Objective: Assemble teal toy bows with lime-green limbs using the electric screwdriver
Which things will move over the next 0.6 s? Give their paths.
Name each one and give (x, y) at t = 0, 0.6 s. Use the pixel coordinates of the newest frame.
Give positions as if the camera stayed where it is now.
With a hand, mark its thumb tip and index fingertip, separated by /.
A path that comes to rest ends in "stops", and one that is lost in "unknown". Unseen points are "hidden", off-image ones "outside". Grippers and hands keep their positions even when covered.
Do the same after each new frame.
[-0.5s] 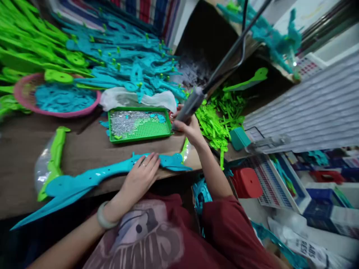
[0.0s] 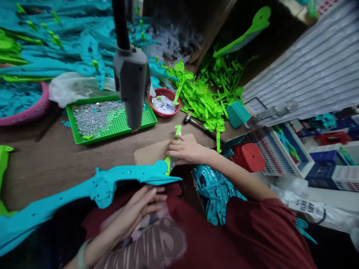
teal toy bow with lime-green limbs: (103, 185) (97, 181)
left hand: (156, 190)/(159, 186) (161, 178)/(159, 179)
right hand: (171, 163)/(169, 157) (173, 177)/(172, 164)

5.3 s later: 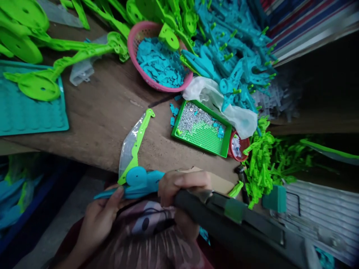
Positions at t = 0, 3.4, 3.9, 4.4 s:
teal toy bow with lime-green limbs: hidden (143, 184) (170, 192) (187, 200)

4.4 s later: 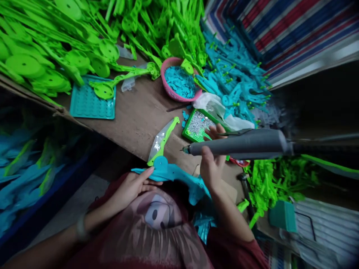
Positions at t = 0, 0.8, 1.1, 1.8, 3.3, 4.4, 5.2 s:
teal toy bow with lime-green limbs: (194, 185) (181, 175) (187, 182) (201, 181) (195, 167) (186, 166) (192, 170)
small black-handled hammer: (246, 191) (246, 191) (246, 191) (249, 191) (246, 210) (143, 116) (171, 109)
left hand: (155, 170)/(157, 176) (143, 160)/(144, 172) (175, 185)/(174, 178) (210, 197)/(207, 175) (200, 179)/(209, 175) (203, 187)/(210, 179) (200, 187)/(208, 181)

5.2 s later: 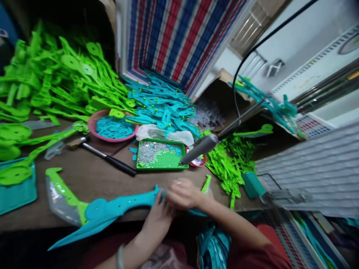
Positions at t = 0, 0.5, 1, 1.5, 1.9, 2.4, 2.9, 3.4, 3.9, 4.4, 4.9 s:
teal toy bow with lime-green limbs: (156, 198) (156, 198) (159, 194) (161, 196) (161, 197) (161, 193) (171, 187) (173, 180) (167, 176) (185, 183) (195, 239)
left hand: (174, 209)/(178, 197) (178, 208)/(179, 193) (169, 207)/(172, 192) (161, 210)/(161, 195) (160, 210)/(162, 196) unknown
right hand: (165, 192)/(166, 191) (192, 158)/(190, 158) (196, 154)/(192, 154) (189, 191)/(183, 191) (186, 197)/(181, 197) (181, 198)/(176, 196) (202, 198)/(206, 197) (210, 190)/(207, 186) (178, 181)/(179, 181) (193, 193)/(196, 190) (215, 233)/(203, 218)

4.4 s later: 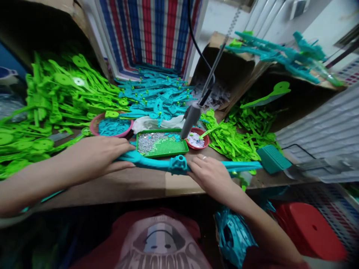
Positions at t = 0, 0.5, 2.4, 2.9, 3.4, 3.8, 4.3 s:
teal toy bow with lime-green limbs: (178, 164) (170, 208) hidden hidden hidden hidden hidden
teal bow body half-shell: hidden hidden hidden hidden outside (232, 268) (204, 217)
right hand: (187, 173)/(189, 170) (197, 204)/(187, 192) outside (242, 257)/(247, 252) outside outside/(246, 249) (220, 224)/(214, 205)

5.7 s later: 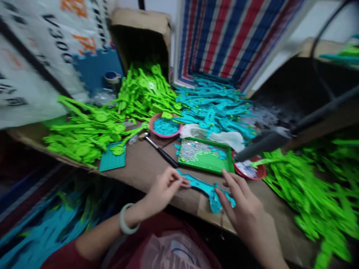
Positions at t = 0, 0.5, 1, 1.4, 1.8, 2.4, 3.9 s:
teal bow body half-shell: (213, 194) (211, 194) (210, 194) (224, 199) stops
lime-green bow limb piece: hidden hidden (59, 83) (191, 160) (205, 176) (206, 188) (176, 198)
left hand: (186, 179)/(181, 180) (124, 130)/(125, 128) (62, 74)/(71, 81) (199, 168)/(199, 165) (197, 191)/(202, 187) (197, 190)/(205, 188) (175, 197)/(182, 179)

